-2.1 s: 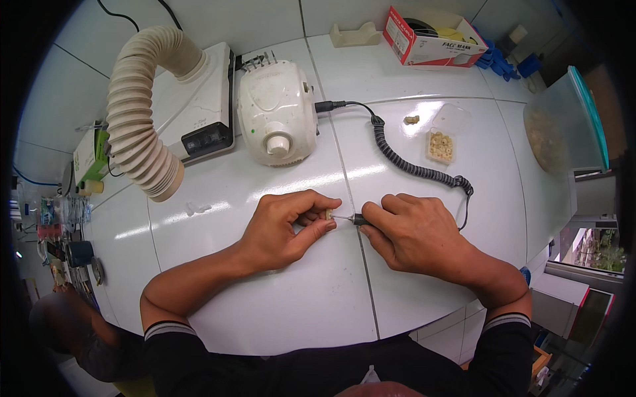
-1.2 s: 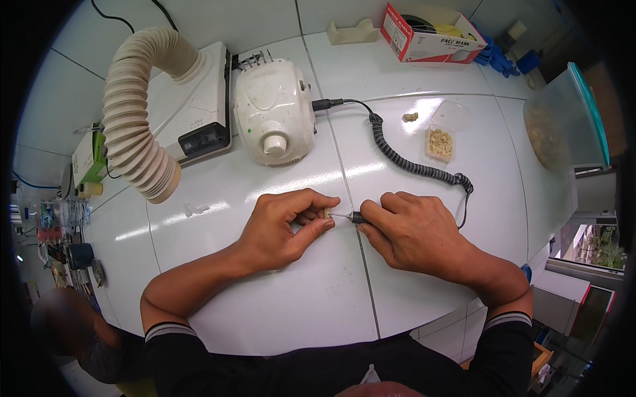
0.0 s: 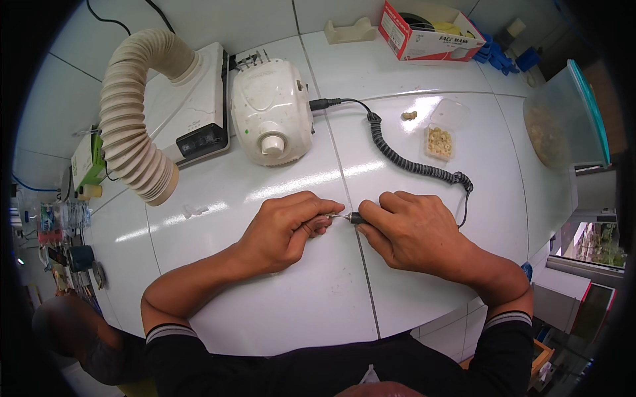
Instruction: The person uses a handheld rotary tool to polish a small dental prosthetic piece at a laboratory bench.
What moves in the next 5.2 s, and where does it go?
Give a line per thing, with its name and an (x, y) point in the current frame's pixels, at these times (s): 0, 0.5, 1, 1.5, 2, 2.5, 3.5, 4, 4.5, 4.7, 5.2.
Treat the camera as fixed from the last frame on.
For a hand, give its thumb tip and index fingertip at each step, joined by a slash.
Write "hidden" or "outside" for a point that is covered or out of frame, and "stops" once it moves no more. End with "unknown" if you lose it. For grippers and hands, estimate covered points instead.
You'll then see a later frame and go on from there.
left hand: (317, 219)/(339, 209) (321, 224)/(338, 208) (321, 222)/(336, 210) (323, 223)/(337, 207) (325, 226)/(321, 212) (327, 227)/(320, 213) (330, 228)/(319, 214) (330, 228)/(319, 213) (330, 227)/(318, 213) stops

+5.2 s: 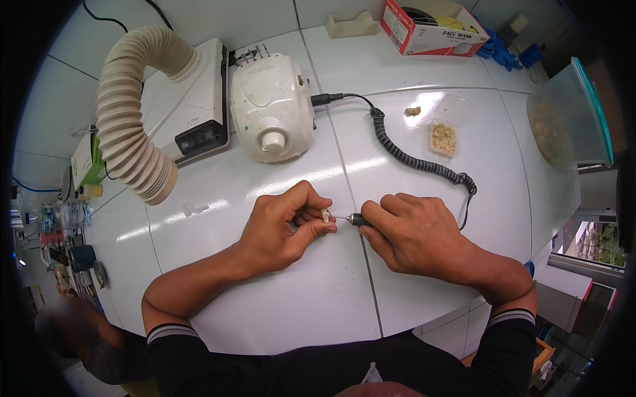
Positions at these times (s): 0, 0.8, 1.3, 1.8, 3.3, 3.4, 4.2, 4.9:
left hand: (328, 223)/(322, 210) (327, 223)/(324, 209) (333, 227)/(318, 214) (335, 228)/(313, 220) stops

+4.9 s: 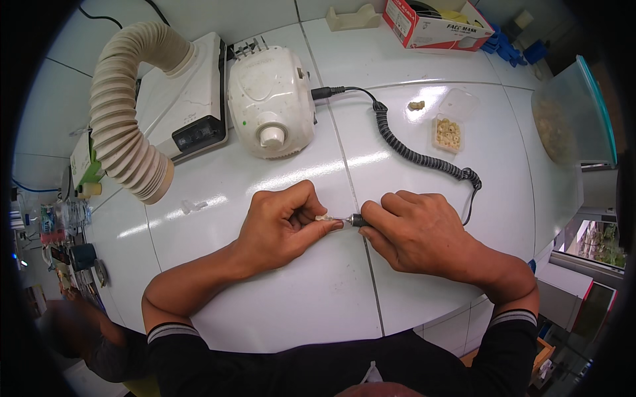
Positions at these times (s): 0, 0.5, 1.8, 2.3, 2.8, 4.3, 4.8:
black corded rotary handpiece: (358, 220) (358, 220) (368, 204) (375, 186) (370, 191) (360, 193) (360, 193)
small ivory dental prosthetic piece: (323, 217) (323, 217) (329, 210) (328, 185) (329, 190) stops
left hand: (336, 226)/(314, 219) (336, 226)/(314, 220) (331, 219)/(331, 203) (326, 199)/(336, 174) (331, 205)/(335, 179) stops
right hand: (367, 232)/(375, 218) (367, 233)/(375, 219) (373, 216)/(384, 205) (379, 199)/(389, 186) (374, 204)/(387, 193) (368, 205)/(381, 193) (368, 205)/(381, 193)

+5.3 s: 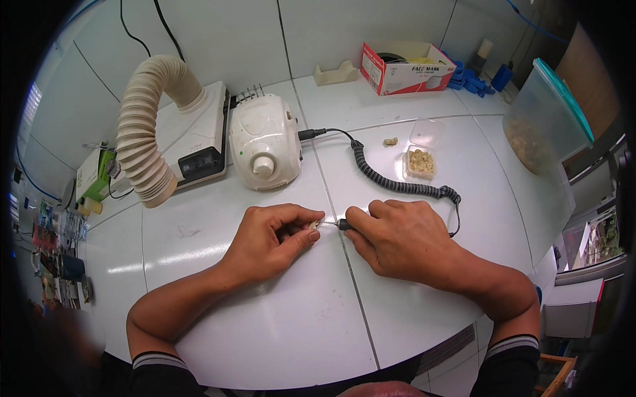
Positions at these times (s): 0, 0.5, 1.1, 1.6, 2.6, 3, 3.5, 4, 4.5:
left hand: (315, 236)/(320, 218) (314, 235)/(319, 219) (312, 234)/(320, 220) (311, 234)/(321, 221) (311, 230)/(312, 226) (313, 232)/(311, 228) (312, 233)/(310, 232) (307, 234)/(305, 231) (305, 236)/(303, 232)

